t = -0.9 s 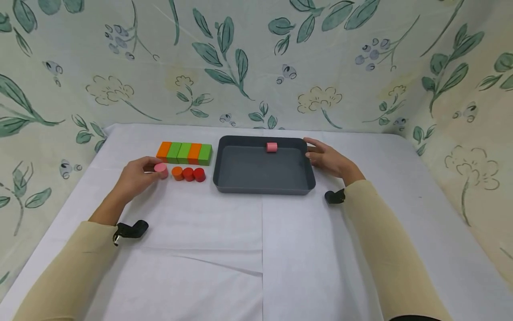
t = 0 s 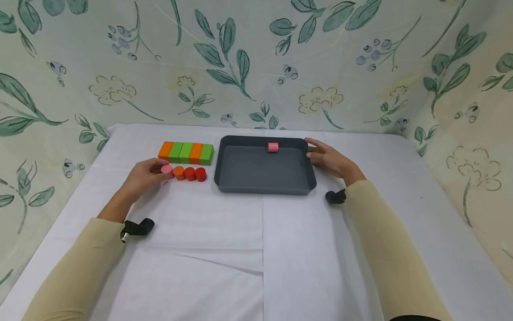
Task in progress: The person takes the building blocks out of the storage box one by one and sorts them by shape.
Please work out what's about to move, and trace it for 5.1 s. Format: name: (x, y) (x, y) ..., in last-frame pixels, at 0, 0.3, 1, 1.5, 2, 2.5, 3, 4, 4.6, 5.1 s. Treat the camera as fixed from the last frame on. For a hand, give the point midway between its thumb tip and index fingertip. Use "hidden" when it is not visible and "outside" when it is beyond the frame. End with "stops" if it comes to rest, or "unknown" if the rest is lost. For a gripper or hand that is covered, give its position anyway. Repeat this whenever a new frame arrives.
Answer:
pink cylinder block: (273, 147) (273, 147) (273, 147) (273, 147) (273, 147) (275, 146) (273, 152) (261, 143) (232, 150) (190, 159)
left hand: (173, 169) (173, 170) (178, 151) (221, 135) (257, 137) (279, 144) (278, 151) (268, 142) (239, 149) (195, 158)

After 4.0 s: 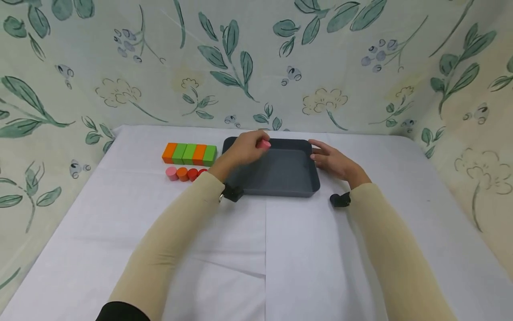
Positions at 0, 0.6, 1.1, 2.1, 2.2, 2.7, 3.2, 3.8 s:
pink cylinder block: (264, 144) (235, 152) (193, 161) (149, 167) (150, 169) (157, 172) stops
left hand: (271, 144) (242, 151) (198, 160) (154, 165) (154, 168) (162, 170) (166, 171) (162, 166)

